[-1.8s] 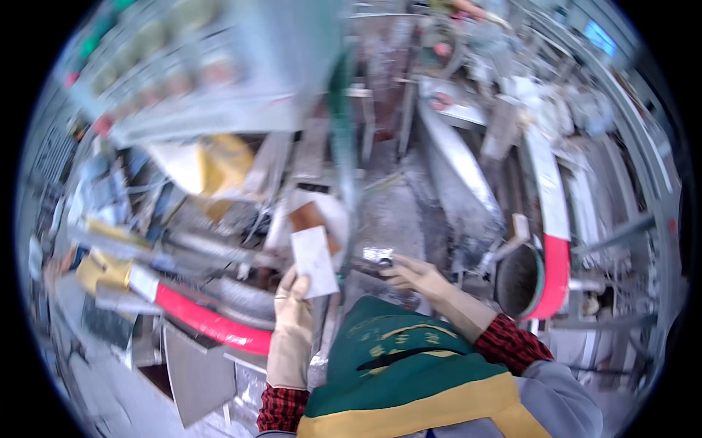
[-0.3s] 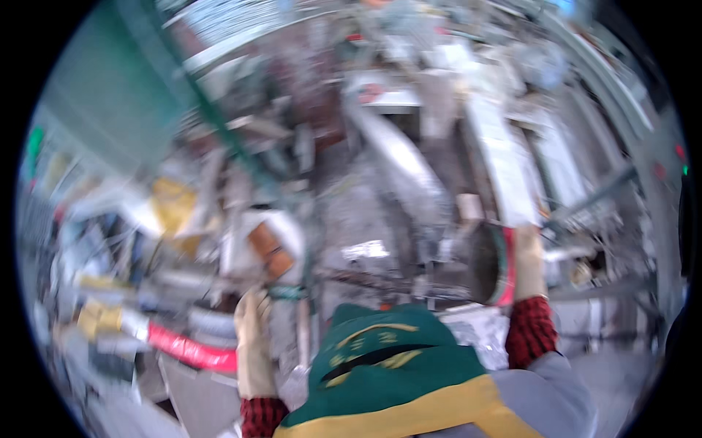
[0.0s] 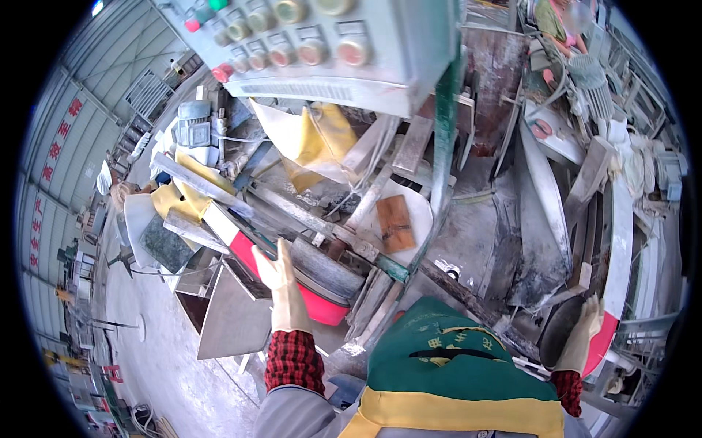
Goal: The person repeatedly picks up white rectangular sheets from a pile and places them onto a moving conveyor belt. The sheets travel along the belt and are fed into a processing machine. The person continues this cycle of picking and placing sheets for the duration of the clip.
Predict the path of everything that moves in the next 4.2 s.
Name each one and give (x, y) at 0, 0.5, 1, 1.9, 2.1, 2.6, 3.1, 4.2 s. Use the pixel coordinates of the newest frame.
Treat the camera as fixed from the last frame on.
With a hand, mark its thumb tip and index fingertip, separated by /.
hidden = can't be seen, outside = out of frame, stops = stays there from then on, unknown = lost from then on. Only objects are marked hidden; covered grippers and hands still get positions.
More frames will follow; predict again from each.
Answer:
white rectangular tile: (223, 227) (223, 227) (224, 230) (229, 236) (243, 239) (507, 284) (594, 308) (613, 300)
left hand: (283, 242)/(255, 245) (249, 235)/(223, 243) (250, 237)/(226, 241) (234, 246)/(231, 247) (249, 255)/(251, 253) (477, 290)/(473, 286) (533, 337)/(536, 318) (320, 257)/(320, 255)
right hand: (598, 305)/(601, 299) (551, 289)/(554, 279) (541, 293)/(545, 286) (533, 295)/(537, 283) (508, 281)/(511, 272) (497, 299)/(500, 277) (581, 315)/(592, 309) (600, 311)/(606, 303)

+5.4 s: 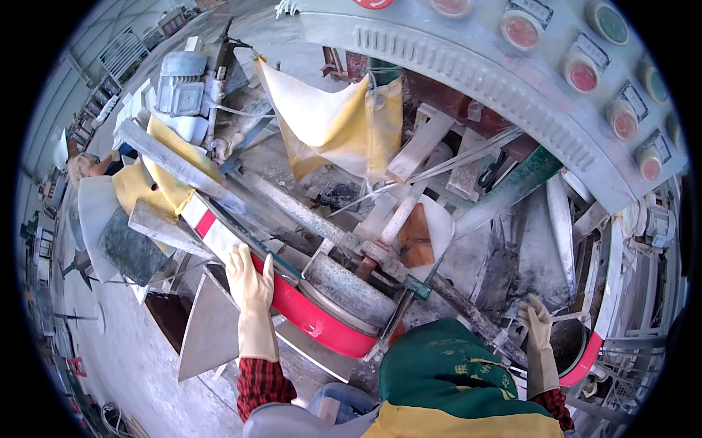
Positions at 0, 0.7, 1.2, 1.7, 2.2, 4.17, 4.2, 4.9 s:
white rectangular tile: (223, 241) (276, 287) (435, 313) (575, 313) (598, 339) (603, 326) stops
white rectangular tile: (194, 210) (194, 210) (194, 210) hidden hidden (231, 246) (235, 247) (294, 305)
left hand: (266, 257)/(242, 244) (284, 261)/(244, 247) (328, 308)/(302, 289) (574, 303)/(582, 289) (556, 301)/(555, 286) (251, 250)/(224, 236) (248, 244)/(219, 231) (303, 291)/(269, 280)
right hand: (529, 308)/(530, 296) (518, 317)/(517, 304) (503, 310)/(501, 296) (566, 322)/(569, 306) (589, 336)/(593, 342) (521, 307)/(520, 294) (520, 305)/(520, 292) (501, 312)/(499, 297)

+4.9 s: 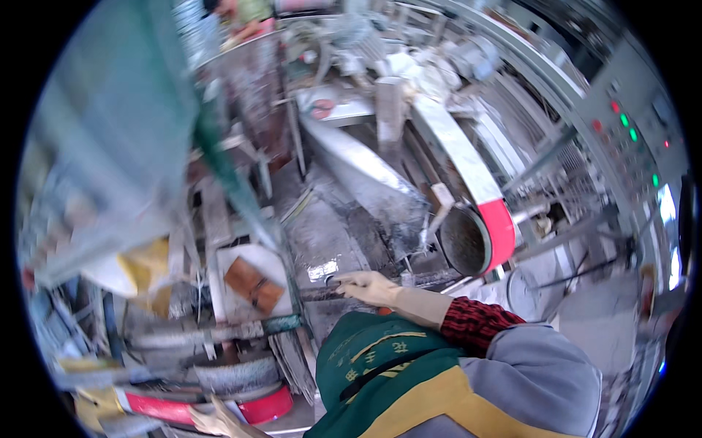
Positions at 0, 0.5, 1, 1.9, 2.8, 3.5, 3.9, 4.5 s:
white rectangular tile: (217, 411) (359, 337) (515, 200) (506, 200) stops
left hand: (211, 397)/(189, 407) (283, 331)/(248, 312) (438, 218)/(433, 201) (343, 291)/(333, 286) (241, 390)/(217, 395) (252, 389)/(222, 391) (257, 389)/(222, 391) (261, 388)/(229, 391)
right hand: (347, 290)/(338, 279) (381, 271)/(368, 260) (471, 231)/(476, 216) (492, 219)/(492, 211) (434, 300)/(432, 292) (450, 312)/(448, 307) (441, 310)/(437, 303) (436, 312)/(432, 306)

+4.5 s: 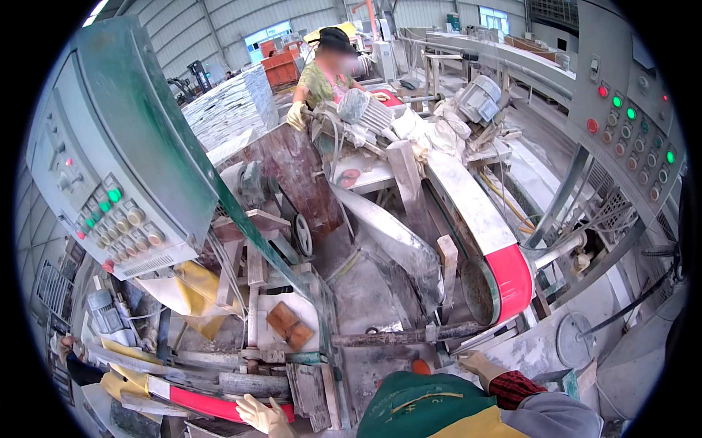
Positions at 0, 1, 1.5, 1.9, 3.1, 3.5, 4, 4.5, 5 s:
left hand: (272, 402)/(244, 397) (247, 395)/(225, 392) (252, 397)/(228, 394) (256, 398)/(230, 393) (267, 400)/(239, 395) (244, 394)/(222, 390) (249, 396)/(227, 392) (258, 399)/(232, 394) (266, 401)/(238, 395)

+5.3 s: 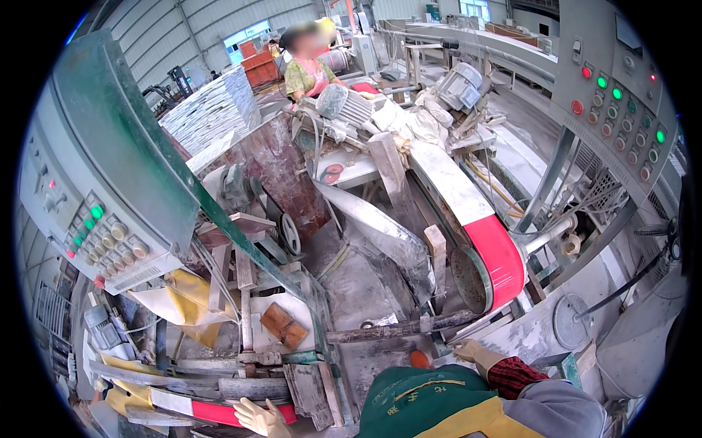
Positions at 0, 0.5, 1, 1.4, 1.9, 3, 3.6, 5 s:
left hand: (269, 404)/(240, 400) (273, 404)/(244, 400) (236, 394)/(215, 393) (249, 397)/(228, 396) (255, 398)/(231, 396) (265, 398)/(238, 396) (272, 400)/(245, 398) (285, 398)/(259, 396)

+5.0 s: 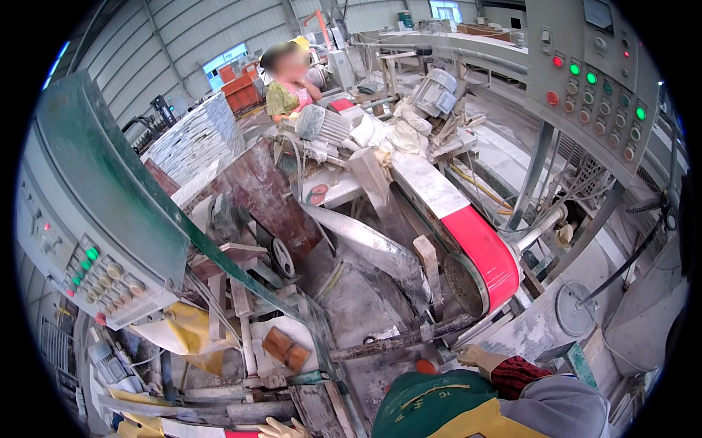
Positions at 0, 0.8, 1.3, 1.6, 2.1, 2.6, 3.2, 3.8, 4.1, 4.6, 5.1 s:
left hand: (293, 419)/(268, 418) (304, 418)/(280, 418) (366, 415)/(356, 414) (368, 418)/(366, 416) (382, 407)/(382, 403) (380, 413)/(380, 411) (381, 420)/(380, 419) stops
right hand: (457, 358)/(454, 353) (463, 348)/(461, 344) (466, 347)/(461, 342) (464, 344)/(461, 339) (465, 345)/(460, 339) (464, 345)/(460, 340) (462, 346)/(457, 342) (460, 348)/(454, 344) (459, 348)/(454, 345) (459, 350)/(453, 346) (458, 354)/(455, 351)

